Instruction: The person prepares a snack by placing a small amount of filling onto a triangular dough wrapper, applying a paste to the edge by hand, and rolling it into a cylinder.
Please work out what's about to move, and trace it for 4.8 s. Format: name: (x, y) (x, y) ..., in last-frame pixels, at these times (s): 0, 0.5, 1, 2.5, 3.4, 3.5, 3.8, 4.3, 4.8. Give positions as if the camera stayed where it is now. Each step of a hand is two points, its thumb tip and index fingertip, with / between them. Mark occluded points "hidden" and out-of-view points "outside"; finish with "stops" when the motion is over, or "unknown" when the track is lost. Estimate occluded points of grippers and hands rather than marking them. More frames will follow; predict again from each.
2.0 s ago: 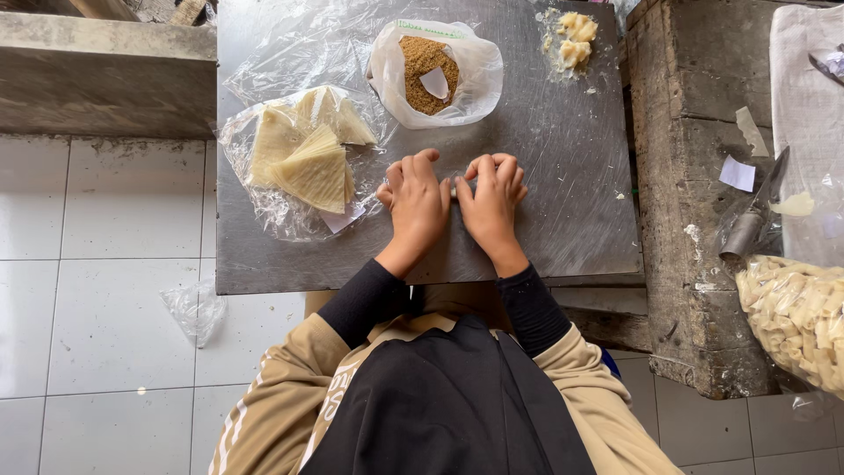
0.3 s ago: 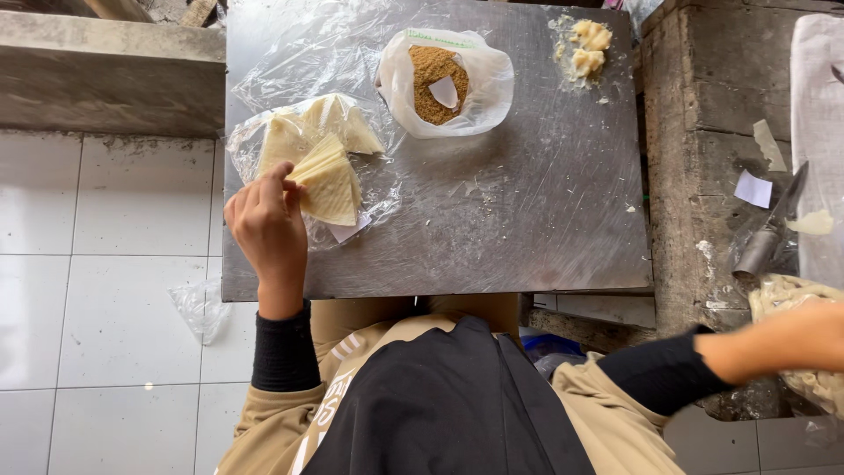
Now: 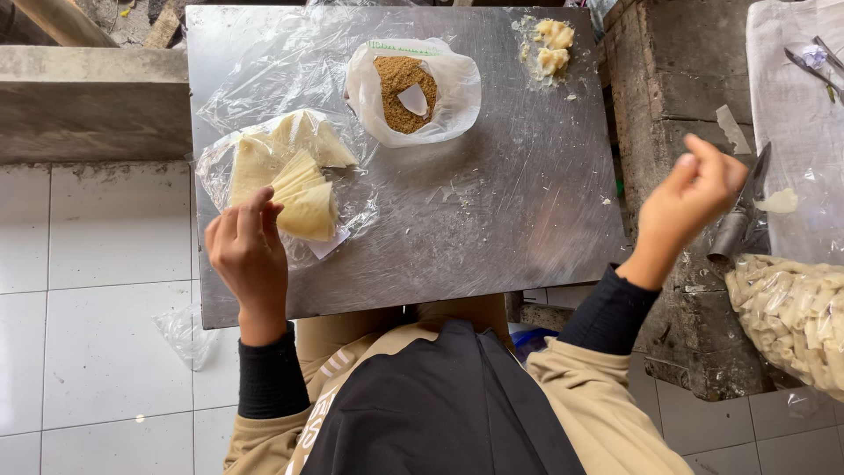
triangular dough wrapper: (307, 212) (468, 216) (445, 220) stops
small white scoop: (413, 99) (413, 99) (413, 99) (414, 100) (415, 103) (421, 102) (430, 101) (458, 186) (436, 237)
left hand: (280, 201)/(271, 192) (439, 215)/(436, 197) (422, 222)/(414, 200) (428, 238)/(413, 208) (426, 238)/(411, 210) (425, 238)/(411, 209) (412, 234)/(409, 211) (422, 240)/(409, 212) (417, 241)/(416, 216)
right hand: (689, 153)/(686, 139) (578, 118)/(566, 84) (502, 181)/(475, 176) (428, 113)/(433, 88) (435, 92)/(428, 71) (440, 92)/(437, 71) (448, 92)/(452, 68) (479, 172)/(480, 146) (455, 235)/(439, 222)

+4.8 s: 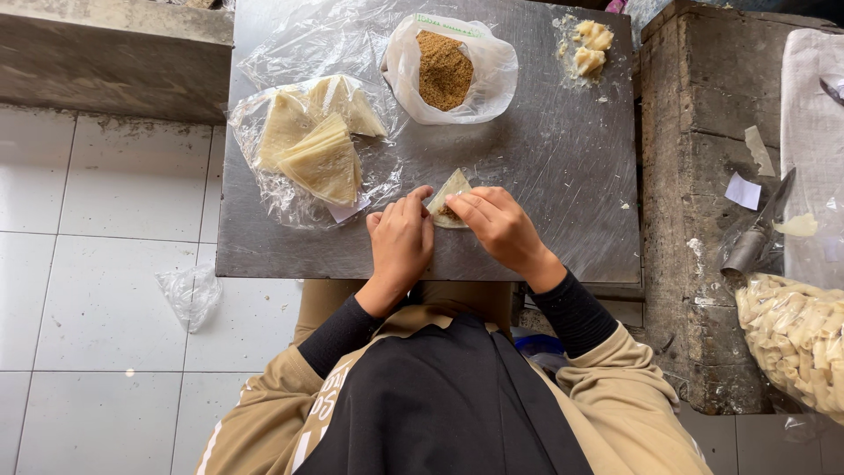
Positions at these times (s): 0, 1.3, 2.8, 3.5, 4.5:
small white scoop: (448, 207) (441, 76) stops
left hand: (427, 216)/(428, 190) (449, 212)/(452, 189) (448, 205)/(455, 195) (455, 198)/(453, 183) (452, 185)/(455, 162)
right hand: (465, 212)/(451, 196) (505, 145)/(515, 116) (464, 205)/(470, 169) (463, 200)/(470, 168) (463, 188)/(472, 157)

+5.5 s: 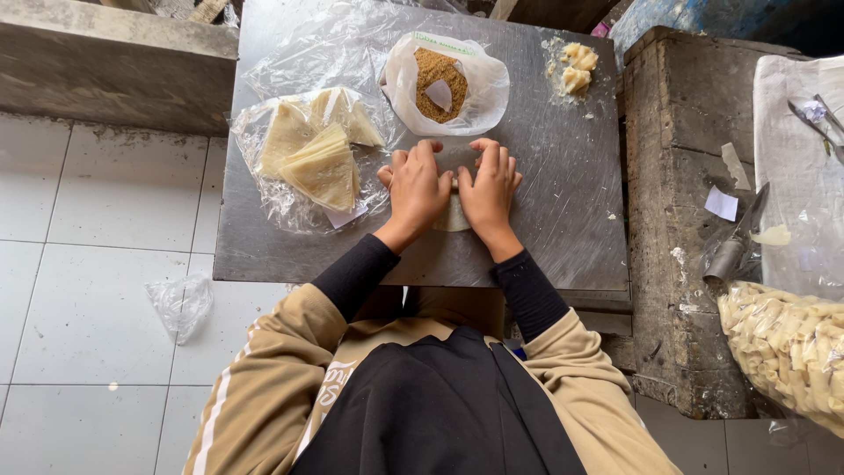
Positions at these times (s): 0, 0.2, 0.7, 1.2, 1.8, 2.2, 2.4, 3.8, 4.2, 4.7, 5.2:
triangular dough wrapper: (455, 182) (455, 175) (572, 158) hidden hidden hidden hidden hidden hidden hidden hidden
thin strip of dough wrapper: (735, 165) (735, 165) (735, 165) (735, 165) (735, 165) (735, 165) (735, 165) (735, 165) (735, 165) (733, 164) (666, 141)
left hand: (449, 174)/(438, 149) (447, 159)/(437, 135) (447, 226)/(447, 197) (444, 228)/(442, 205) (434, 231)/(434, 207) (433, 224)/(434, 202) (432, 225)/(433, 203) (431, 227)/(432, 203) (430, 222)/(431, 200) (430, 221)/(432, 201) (446, 218)/(439, 186)
right hand: (460, 168)/(473, 146) (462, 149)/(476, 137) (587, 169)/(591, 153) outside (584, 102)/(579, 86) (556, 156)/(533, 136) (487, 192)/(460, 176) (546, 192)/(540, 167) (635, 226)/(658, 201) (756, 175)/(789, 150) (683, 140)/(698, 122)

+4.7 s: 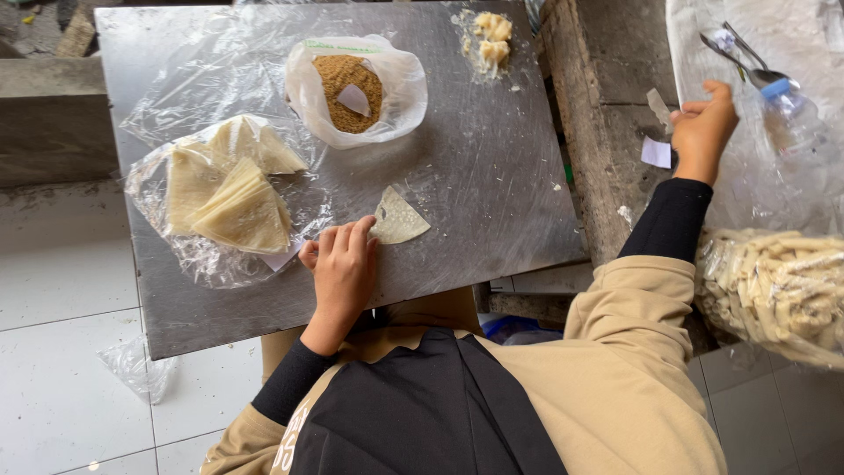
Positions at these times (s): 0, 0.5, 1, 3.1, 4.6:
thin strip of dough wrapper: (659, 108) (589, 110) (385, 212) hidden hidden
left hand: (373, 239)/(370, 219) (387, 237)/(370, 206) (389, 206)/(377, 180) (370, 227)/(362, 205) (375, 243)/(366, 219)
right hand: (683, 114)/(708, 84) (606, 103)/(616, 82) (399, 216)/(408, 176) (736, 101)/(764, 82) (359, 79)/(355, 51)

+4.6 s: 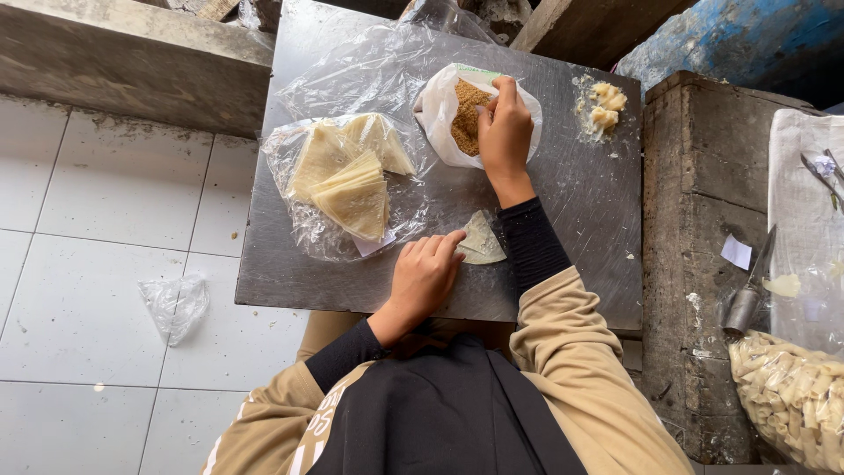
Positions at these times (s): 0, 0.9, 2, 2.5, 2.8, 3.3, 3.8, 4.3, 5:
small white scoop: (480, 112) (481, 120) (481, 240) (509, 152) (479, 127) stops
left hand: (461, 257)/(462, 232) (459, 256)/(460, 232) (453, 254)/(449, 225) (450, 250)/(451, 221) (465, 252)/(468, 224) (473, 252)/(479, 222) (473, 254)/(480, 224) (474, 252)/(481, 229) (473, 257)/(486, 235)
right hand: (486, 107)/(494, 83) (488, 110)/(502, 89) (486, 236)/(485, 216) (517, 143)/(537, 129) (499, 127)/(524, 90) (504, 259)/(522, 228) (498, 259)/(524, 225) stops

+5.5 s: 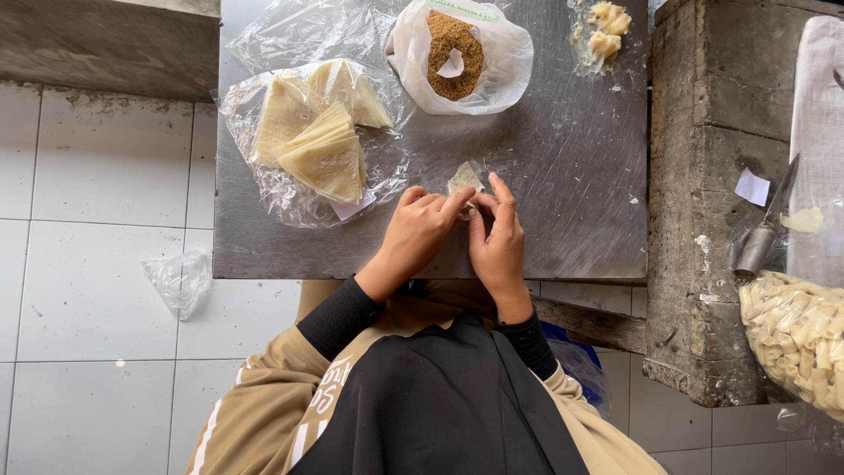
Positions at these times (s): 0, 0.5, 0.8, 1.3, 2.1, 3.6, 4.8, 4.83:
torn triangular dough wrapper: (466, 185) (469, 187) (464, 186) (465, 180) (466, 176) (463, 163) (523, 174) (531, 180)
left hand: (458, 212)/(469, 188) (462, 200)/(463, 173) (463, 195)/(465, 160) (463, 187)/(450, 153) (461, 177)/(461, 147) (454, 140)/(448, 116) (512, 186)/(510, 164) (519, 193)/(516, 168)
right hand: (472, 209)/(494, 174) (467, 200)/(480, 151) (470, 197)/(476, 139) (468, 188)/(489, 144) (470, 179)/(492, 138) (476, 140)/(500, 108) (555, 199)/(574, 165) (558, 202)/(578, 166)

